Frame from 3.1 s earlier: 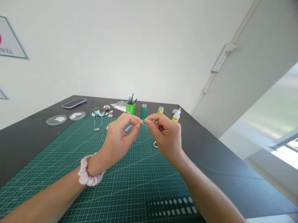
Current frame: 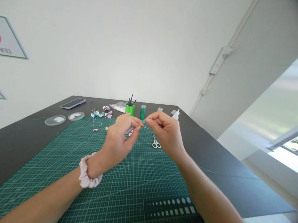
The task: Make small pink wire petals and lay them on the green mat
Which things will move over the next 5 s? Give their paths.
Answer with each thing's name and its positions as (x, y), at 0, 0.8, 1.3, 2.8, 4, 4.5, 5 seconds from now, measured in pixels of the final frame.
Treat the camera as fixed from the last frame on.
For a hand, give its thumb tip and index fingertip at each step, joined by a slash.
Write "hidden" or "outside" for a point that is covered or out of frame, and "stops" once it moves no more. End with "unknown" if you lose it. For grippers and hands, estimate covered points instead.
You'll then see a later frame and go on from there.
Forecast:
pink wire flower with thread-wrapped stem: (131, 130) (126, 126) (125, 126) (128, 127) (130, 129) (131, 130) (129, 129)
left hand: (138, 126)/(139, 132) (135, 122)/(137, 127) (132, 121)/(134, 126) (135, 124)/(138, 129) (137, 125)/(140, 131) (139, 127)/(141, 133) (137, 125)/(140, 130)
right hand: (147, 120)/(148, 127) (137, 127)/(143, 131) (135, 134)/(136, 142) (137, 127)/(143, 131) (147, 122)/(146, 129) (145, 120)/(148, 126) (139, 128)/(143, 131)

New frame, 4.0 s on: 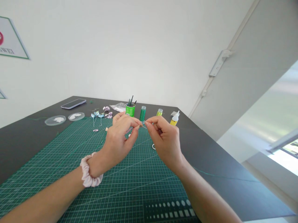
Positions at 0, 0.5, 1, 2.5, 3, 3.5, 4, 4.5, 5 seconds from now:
left hand: (137, 126)/(140, 131) (139, 127)/(142, 134) (137, 126)/(140, 131) (141, 128)/(143, 133) (138, 126)/(141, 131) (133, 122)/(135, 128) (136, 124)/(138, 130) (140, 129)/(142, 134) (141, 129)/(142, 134)
right hand: (147, 123)/(146, 129) (145, 121)/(148, 127) (139, 129)/(143, 132) (145, 122)/(148, 129) (140, 127)/(146, 131) (134, 132)/(138, 140) (144, 129)/(142, 136) (146, 123)/(146, 130) (143, 124)/(147, 130)

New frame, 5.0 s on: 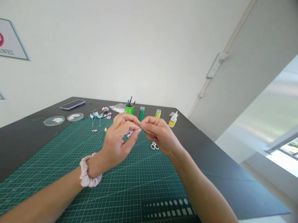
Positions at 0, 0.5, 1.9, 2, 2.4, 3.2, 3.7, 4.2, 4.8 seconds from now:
pink wire flower with thread-wrapped stem: (130, 132) (124, 127) (129, 130) (128, 130) (123, 127) (126, 126) (131, 132) (128, 128) (123, 124)
left hand: (138, 128)/(139, 133) (132, 123)/(134, 128) (135, 127)/(139, 132) (135, 126)/(138, 132) (132, 123)/(134, 127) (132, 122)/(135, 128) (137, 127)/(140, 133) (135, 125)/(138, 130) (130, 120)/(131, 124)
right hand: (140, 124)/(144, 129) (133, 130)/(139, 135) (142, 121)/(145, 127) (140, 123)/(144, 129) (132, 129)/(139, 135) (139, 130)/(139, 137) (147, 122)/(147, 128) (139, 124)/(143, 129) (133, 130)/(136, 139)

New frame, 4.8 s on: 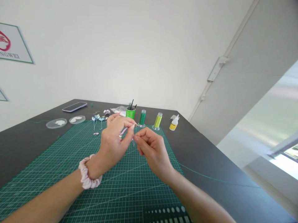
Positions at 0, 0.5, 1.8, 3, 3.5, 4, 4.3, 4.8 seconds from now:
pink wire flower with thread-wrapped stem: (124, 130) (130, 134) (125, 130) (124, 129) (126, 133) (130, 137) (131, 135) (137, 128)
left hand: (131, 125)/(133, 130) (135, 130)/(139, 136) (133, 127)/(136, 131) (137, 125)/(136, 132) (137, 129)/(138, 136) (141, 133)/(143, 140) (143, 131)/(142, 140) (150, 139)/(146, 139)
right hand: (134, 136)/(138, 145) (144, 130)/(143, 137) (132, 132)/(139, 138) (138, 133)/(137, 142) (140, 137)/(139, 128) (145, 134)/(143, 137) (146, 132)/(145, 139) (150, 124)/(147, 130)

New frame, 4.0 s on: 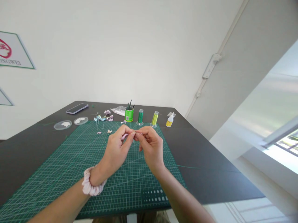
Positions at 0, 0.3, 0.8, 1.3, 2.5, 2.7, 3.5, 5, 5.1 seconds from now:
pink wire flower with thread-wrapped stem: (126, 136) (127, 135) (131, 129) (134, 128) (131, 115) (131, 113) (123, 107) (102, 105) (102, 105)
left hand: (134, 132)/(135, 138) (135, 132)/(135, 138) (141, 136)/(138, 136) (140, 158)/(139, 161) (139, 114)/(140, 117) (138, 111)/(140, 114) (131, 105)/(132, 110) (108, 102)/(111, 105) (108, 102)/(112, 105)
right hand: (136, 133)/(135, 136) (137, 132)/(137, 137) (140, 125)/(139, 130) (143, 126)/(142, 131) (139, 113)/(139, 118) (139, 112)/(138, 116) (134, 106)/(129, 106) (112, 106)/(110, 108) (113, 106)/(109, 108)

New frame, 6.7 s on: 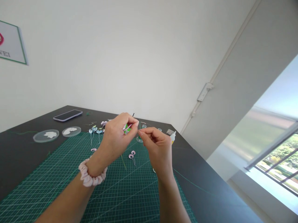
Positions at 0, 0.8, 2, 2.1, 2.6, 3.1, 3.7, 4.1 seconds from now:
pink wire flower with thread-wrapped stem: (128, 128) (133, 131) (132, 132) (133, 133) (135, 132) (129, 129) (134, 134) (137, 134)
left hand: (135, 122)/(136, 129) (143, 128)/(143, 135) (141, 128)/(142, 135) (142, 130)/(143, 137) (144, 130)/(145, 138) (137, 122)/(138, 129) (144, 130)/(145, 137) (147, 133)/(148, 141)
right hand: (140, 132)/(136, 137) (155, 127)/(151, 130) (152, 129)/(146, 133) (153, 129)/(147, 132) (148, 128)/(147, 133) (140, 132)/(140, 138) (155, 132)/(149, 137) (155, 131)/(153, 135)

